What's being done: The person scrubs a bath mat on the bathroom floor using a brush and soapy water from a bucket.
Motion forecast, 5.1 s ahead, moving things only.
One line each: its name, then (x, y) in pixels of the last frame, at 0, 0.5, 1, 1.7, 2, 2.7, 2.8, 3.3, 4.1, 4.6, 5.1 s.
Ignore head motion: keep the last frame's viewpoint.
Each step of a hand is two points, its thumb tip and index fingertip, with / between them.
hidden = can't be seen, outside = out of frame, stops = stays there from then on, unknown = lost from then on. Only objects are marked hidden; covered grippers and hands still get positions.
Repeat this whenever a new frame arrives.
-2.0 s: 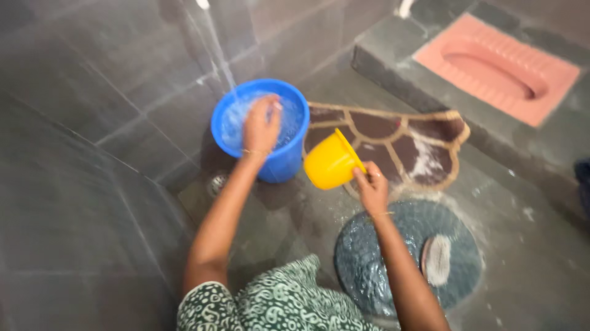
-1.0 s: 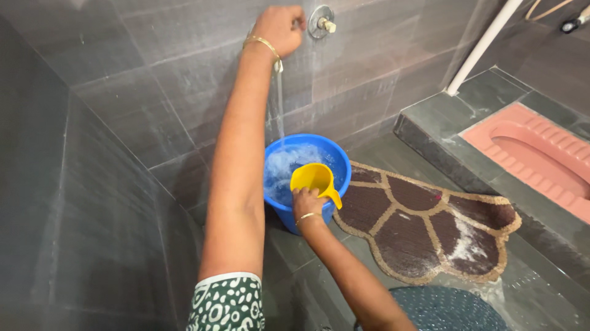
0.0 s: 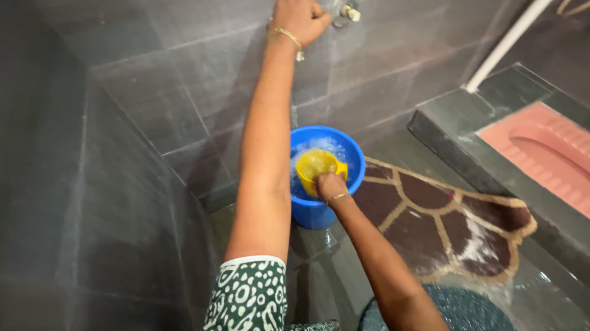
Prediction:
yellow plastic mug: (318, 170) (419, 218) outside outside outside outside stops
blue-grey oval braided mat: (442, 314) (442, 314) (431, 327) (445, 328) (444, 329) outside outside outside outside outside outside
oval scrub brush: outside outside outside outside outside outside outside outside outside (424, 277) (424, 277)
left hand: (327, 19)/(316, 24) (357, 99)/(352, 77) outside outside/(431, 318) outside/(432, 319) outside outside outside outside outside/(420, 288) outside/(407, 299)
right hand: (317, 187)/(318, 185) (425, 265)/(418, 252) outside outside outside outside outside outside outside outside/(416, 328) outside/(458, 315)

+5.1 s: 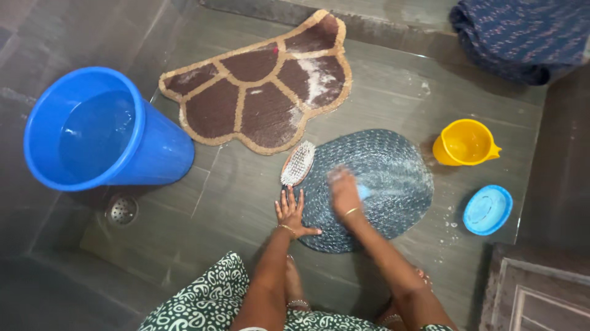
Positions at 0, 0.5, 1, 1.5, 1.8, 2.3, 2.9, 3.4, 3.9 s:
blue soap bar: (360, 191) (346, 173) (351, 165) (398, 159) (325, 211) (404, 223) (475, 205) (468, 206) (468, 206)
right hand: (336, 188)/(331, 174) (345, 178)/(355, 151) (323, 164)/(324, 146) (388, 166)/(391, 153) (321, 217)/(314, 204) (393, 213)/(421, 212) (484, 203)/(490, 194) (340, 175)/(355, 158) (288, 160)/(320, 138)

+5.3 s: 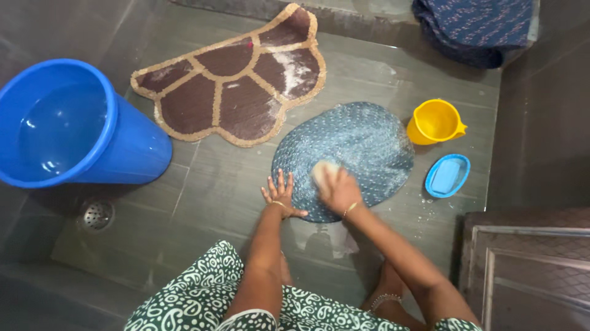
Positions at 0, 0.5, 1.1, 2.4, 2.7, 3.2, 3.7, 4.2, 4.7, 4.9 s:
oval scrub brush: (325, 177) (357, 168) (312, 191) (337, 121) (344, 113) (359, 104) (363, 109) (367, 142) (379, 169) (335, 198)
right hand: (322, 194)/(327, 167) (349, 173)/(372, 162) (319, 197)/(316, 181) (330, 120)/(343, 120) (335, 127)/(345, 116) (346, 110)/(355, 104) (351, 115)/(363, 109) (359, 159)/(372, 140) (367, 186)/(383, 170) (337, 212)/(346, 193)

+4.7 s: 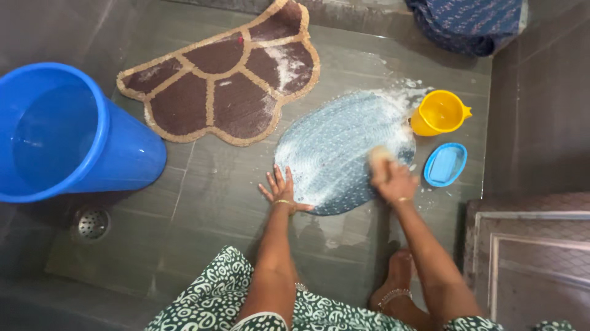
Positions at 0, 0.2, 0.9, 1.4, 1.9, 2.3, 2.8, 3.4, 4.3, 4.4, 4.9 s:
blue-grey oval braided mat: (345, 153) (344, 155) (326, 159) (325, 165) (321, 163) (323, 163) (323, 164) (324, 161) (328, 163) (329, 162) (334, 159)
oval scrub brush: (380, 165) (337, 195) (368, 183) (396, 172) (399, 166) (384, 167) (397, 153) (354, 143) (366, 125) (314, 145) (279, 175)
left hand: (311, 212)/(285, 166) (307, 209)/(284, 164) (269, 179)/(271, 159) (312, 195)/(281, 168) (312, 207)/(281, 167) (310, 209)/(280, 168) (309, 210)/(283, 168) (311, 208)/(285, 166) (312, 209)/(290, 165) (312, 208)/(290, 165) (312, 203)/(268, 179)
right hand: (369, 182)/(383, 166) (339, 209)/(347, 190) (357, 198)/(374, 185) (373, 185)/(390, 178) (376, 177)/(395, 169) (366, 184)/(380, 171) (377, 171)/(394, 163) (346, 161)/(355, 151) (346, 140)/(363, 123) (321, 159)/(328, 140) (294, 189)/(285, 169)

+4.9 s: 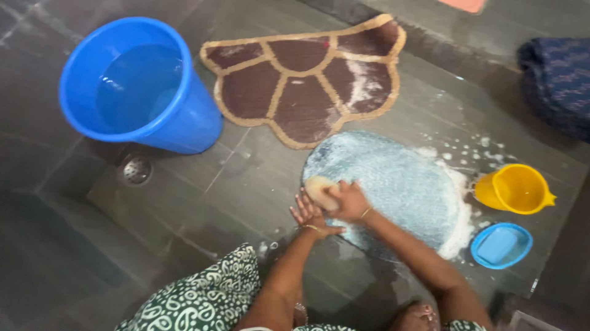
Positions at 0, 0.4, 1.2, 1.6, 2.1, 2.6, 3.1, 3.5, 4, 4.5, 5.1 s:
oval scrub brush: (322, 192) (314, 185) (340, 148) (354, 143) (423, 173) (387, 158) (400, 155) (438, 166) (429, 163) (412, 164) (446, 185)
left hand: (344, 231)/(309, 191) (343, 233)/(313, 194) (342, 231)/(312, 191) (342, 230)/(310, 190) (337, 192)/(315, 168) (341, 231)/(326, 185) stops
right hand: (332, 212)/(330, 188) (329, 191)/(328, 175) (342, 163)/(348, 147) (348, 161)/(360, 147) (397, 177)/(423, 172) (369, 165)/(385, 159) (380, 162)/(395, 148) (405, 160)/(427, 155) (401, 165)/(421, 161) (397, 174)/(414, 167) (415, 178)/(435, 177)

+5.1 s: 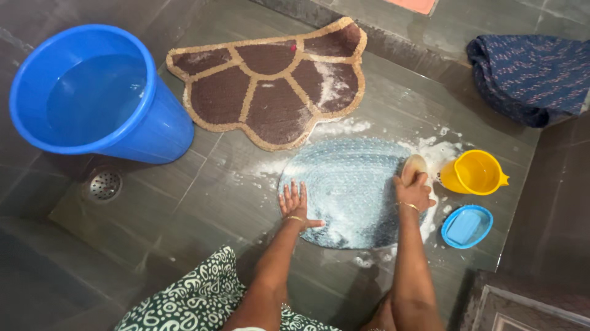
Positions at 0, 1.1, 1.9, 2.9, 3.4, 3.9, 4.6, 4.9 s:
blue-grey oval braided mat: (353, 193) (362, 172) (357, 169) (343, 175) stops
oval scrub brush: (414, 172) (328, 178) (421, 179) (406, 208) (399, 197) (378, 195) (353, 198) (347, 176)
left hand: (323, 224)/(300, 181) (319, 226)/(301, 180) (319, 227)/(302, 176) (311, 209)/(308, 172) (329, 236)/(319, 186) stops
right hand: (386, 168)/(403, 166) (332, 195)/(336, 173) (393, 191)/(412, 182) (384, 225)/(406, 210) (381, 214)/(396, 197) (371, 218)/(381, 199) (357, 213)/(360, 196) (348, 195)/(354, 177)

